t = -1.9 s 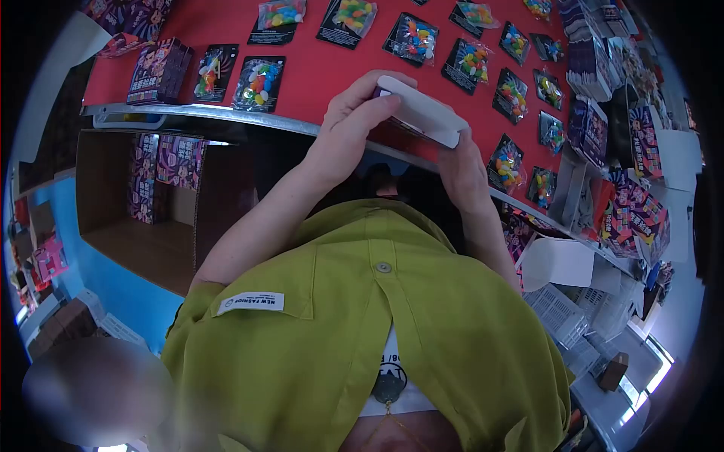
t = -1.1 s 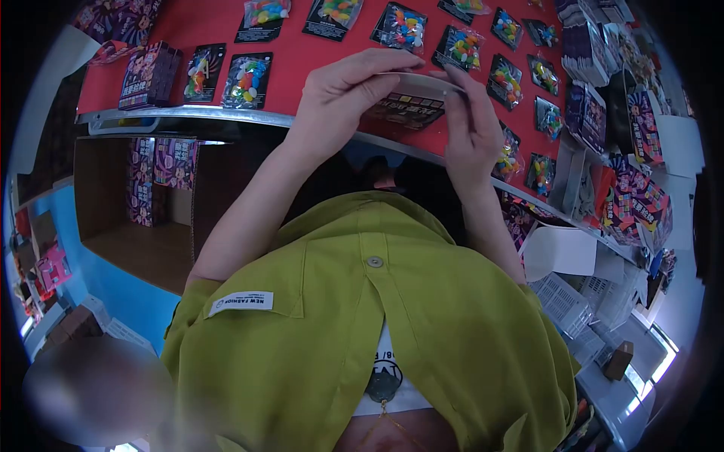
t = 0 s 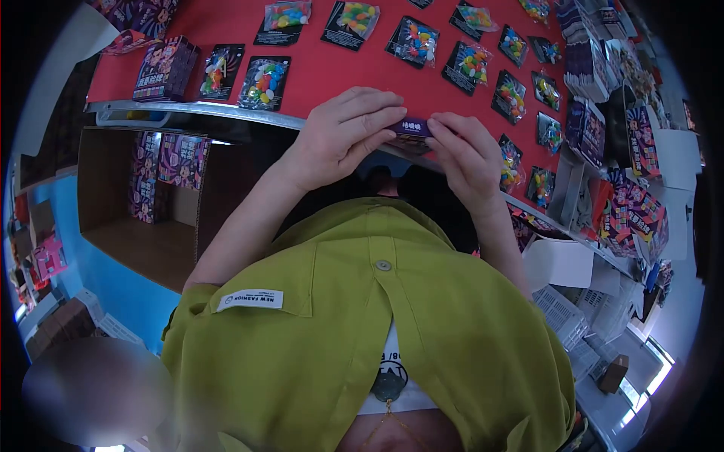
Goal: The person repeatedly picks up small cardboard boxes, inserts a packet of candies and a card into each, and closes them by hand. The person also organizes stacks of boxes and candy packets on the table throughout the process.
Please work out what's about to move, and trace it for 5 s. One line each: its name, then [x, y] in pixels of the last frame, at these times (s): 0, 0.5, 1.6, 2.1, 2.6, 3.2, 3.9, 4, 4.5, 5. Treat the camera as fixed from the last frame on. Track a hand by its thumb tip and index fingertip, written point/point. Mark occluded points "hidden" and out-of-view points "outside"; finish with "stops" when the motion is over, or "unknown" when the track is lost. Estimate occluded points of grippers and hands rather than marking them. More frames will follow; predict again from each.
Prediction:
purple printed candy box: [412, 133] [240, 127] [313, 131] [354, 98] [393, 104] [387, 116] [394, 124] [395, 132] [349, 88] [171, 57]
candy packet with black card: [264, 84] [264, 84] [332, 42] hidden hidden hidden hidden hidden hidden hidden
left hand: [393, 140]/[404, 114] [211, 137]/[246, 102] [316, 172]/[330, 128] [359, 141]/[372, 93] [364, 83]/[386, 80] [372, 120]/[379, 95] [381, 119]/[383, 109] [375, 135]/[381, 121] [362, 116]/[342, 57] [181, 64]/[169, 35]
right hand: [430, 142]/[431, 126] [294, 125]/[284, 90] [349, 30]/[352, 5] [370, 93]/[358, 79] [433, 110]/[435, 67] [406, 130]/[401, 107] [407, 134]/[403, 110] [404, 142]/[398, 120] [375, 110]/[370, 80] [454, 88]/[455, 64]

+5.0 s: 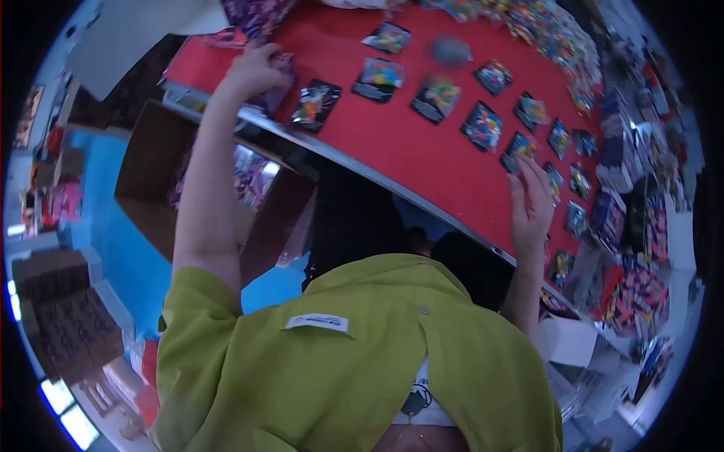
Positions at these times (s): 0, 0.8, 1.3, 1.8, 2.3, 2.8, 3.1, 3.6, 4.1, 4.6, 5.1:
purple printed candy box: [269, 72] [259, 74] stops
purple printed candy box: hidden [611, 216] [621, 210] [454, 200] [456, 205] [458, 195] [460, 202] [454, 225] [493, 206] [497, 204] [486, 208]
left hand: [279, 84]/[272, 49] [267, 66]/[263, 45] [468, 149]/[466, 94] [476, 199]/[484, 177] [475, 203]/[483, 187] [463, 167]/[442, 149] [456, 160]/[454, 154] [466, 179]/[468, 161] [470, 181]/[482, 174] [483, 189]/[496, 180] [478, 212]/[492, 189]
right hand: [511, 178]/[516, 158] [606, 217]/[604, 217] [621, 210]/[621, 212] [463, 186]/[465, 153] [479, 185]/[480, 163] [495, 186]/[497, 176] [490, 196]/[498, 169] [494, 213]/[498, 194] [492, 226]/[502, 212] [513, 216]/[507, 193] [496, 224]/[505, 208]

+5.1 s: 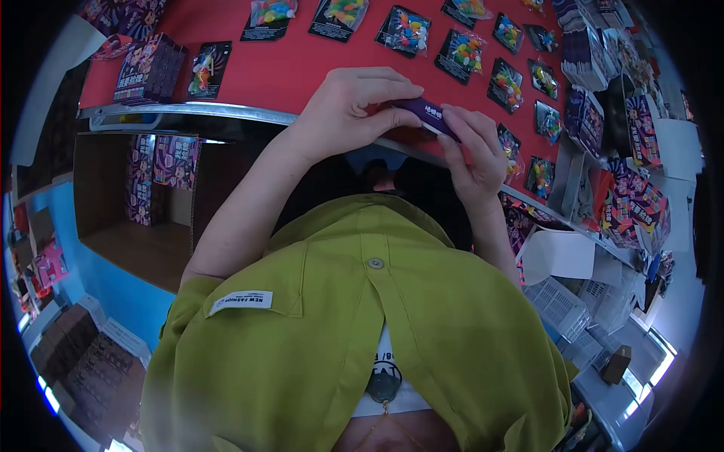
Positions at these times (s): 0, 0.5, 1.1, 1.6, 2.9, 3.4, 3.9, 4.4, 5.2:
purple printed candy box: [421, 119] [421, 121] [435, 118] [410, 106] [428, 110] [424, 108] [432, 114] [418, 121] [418, 126]
candy packet with black card: [510, 151] [510, 151] [510, 151] [501, 151] [456, 71] [440, 78] hidden hidden hidden
left hand: [411, 126]/[422, 94] [423, 115]/[423, 95] [377, 81]/[370, 76] [417, 113]/[441, 88] [434, 144]/[450, 104] [427, 152]/[441, 105] [423, 145]/[437, 90] [404, 100]/[421, 84] [415, 119]/[416, 111]
right hand: [440, 136]/[446, 114] [449, 130]/[449, 113] [454, 145]/[465, 129] [504, 138]/[519, 128] [490, 81]/[480, 55] [479, 82]/[474, 65] [450, 112]/[450, 83] [442, 120]/[445, 94] [440, 130]/[436, 111]

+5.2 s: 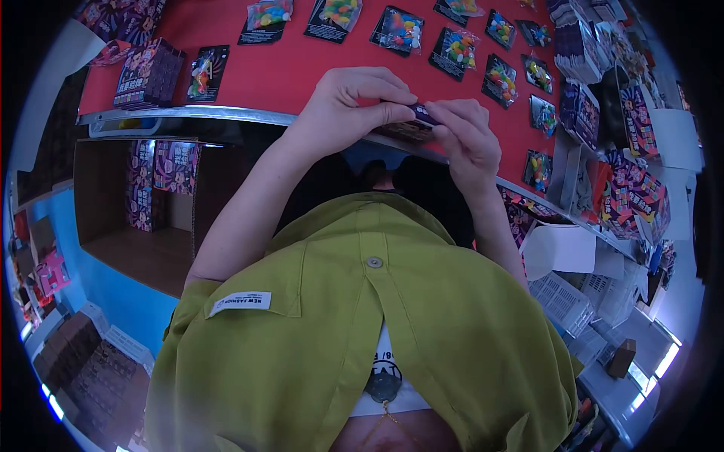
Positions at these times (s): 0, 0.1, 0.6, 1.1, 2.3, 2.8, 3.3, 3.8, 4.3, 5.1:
purple printed candy box: [414, 121] [415, 124] [332, 84] [136, 64] [132, 74] stops
purple printed candy box: hidden hidden hidden hidden [580, 103] [614, 97] [344, 93] [349, 112] [334, 106] [337, 129]
candy packet with black card: [207, 75] [207, 75] [207, 75] [201, 62] [391, 104] stops
left hand: [410, 114]/[411, 107] [402, 122]/[410, 107] [346, 113]/[316, 45] [151, 64]/[135, 33] [205, 56]/[182, 24] [404, 111]/[382, 46] [359, 76]/[375, 73] [366, 111]/[381, 88] [323, 86]/[323, 78] [302, 77]/[312, 82]
right hand: [435, 125]/[432, 106] [429, 131]/[427, 108] [352, 68]/[333, 57] [193, 96]/[194, 80] [576, 108]/[588, 103] [600, 111]/[600, 111] [365, 86]/[354, 48] [380, 71]/[371, 45] [369, 80]/[368, 86] [379, 82]/[361, 84]

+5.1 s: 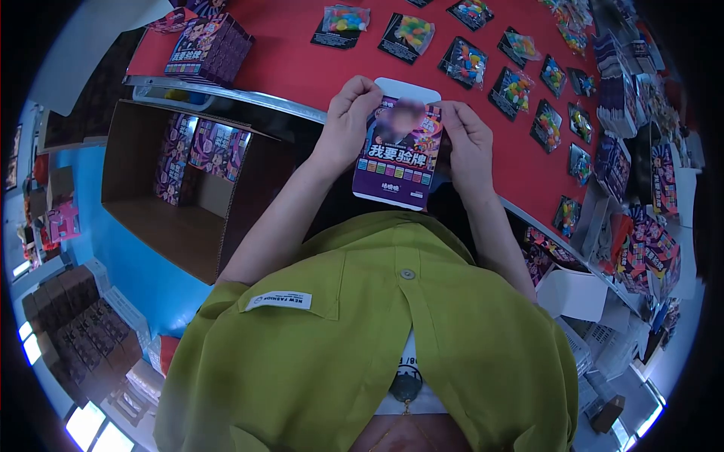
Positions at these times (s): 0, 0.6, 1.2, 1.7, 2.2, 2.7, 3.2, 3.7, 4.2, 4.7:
purple printed candy box: [399, 147] [398, 146] [414, 104] [402, 110] [399, 112] [395, 118] [372, 116] [402, 126] [430, 139] [437, 134]
candy packet with black card: [462, 136] [462, 136] [462, 136] [462, 136] [462, 136] [462, 136] [462, 136] [462, 136] [504, 105] [459, 106]
left hand: [377, 90]/[384, 97] [381, 94]/[388, 79] [382, 87]/[399, 75] [391, 121]/[399, 91] [399, 112]/[402, 95] [379, 99]/[375, 82] [365, 95]/[396, 86] [420, 109]/[428, 111] [443, 131]/[460, 134] [445, 155]/[464, 125]
right hand: [445, 111]/[428, 108] [422, 154]/[417, 121] [425, 128]/[422, 98] [422, 124]/[417, 95] [424, 124]/[414, 99] [420, 129]/[410, 106] [456, 140]/[470, 108] [466, 130]/[483, 111] [522, 89]/[526, 74] [466, 111]/[472, 97]

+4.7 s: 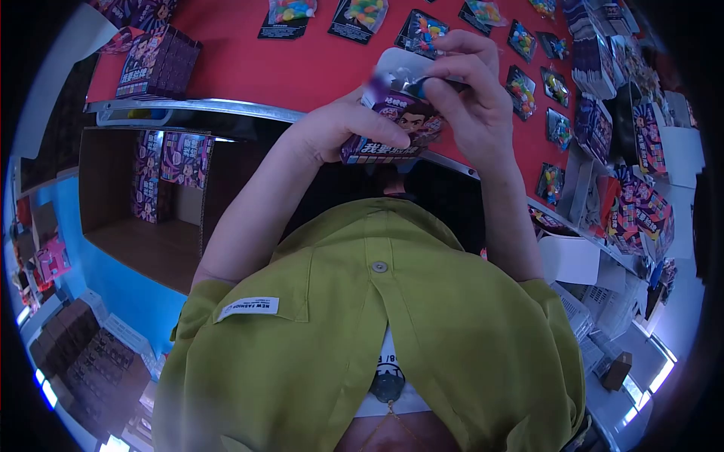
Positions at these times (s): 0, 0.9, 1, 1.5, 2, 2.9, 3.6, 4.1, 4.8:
purple printed candy box: [396, 115] [420, 97] [419, 100] [413, 110] [413, 119] [220, 56] [216, 56] [202, 71] [202, 71]
purple printed candy box: hidden hidden hidden hidden hidden [615, 132] [593, 123] [408, 37] [394, 112]
left hand: [406, 137]/[426, 101] [391, 84]/[417, 76] [387, 82]/[412, 76] [397, 119]/[406, 104] [393, 127]/[400, 111] [234, 52]/[236, 31] [233, 45]/[226, 24] [459, 90]/[413, 18] [406, 111]/[403, 88]
right hand: [424, 86]/[430, 69] [452, 99]/[440, 77] [450, 105]/[441, 82] [429, 126]/[429, 101] [426, 133]/[426, 109] [567, 99]/[578, 90] [599, 121]/[602, 123] [431, 107]/[428, 72] [451, 110]/[439, 95]

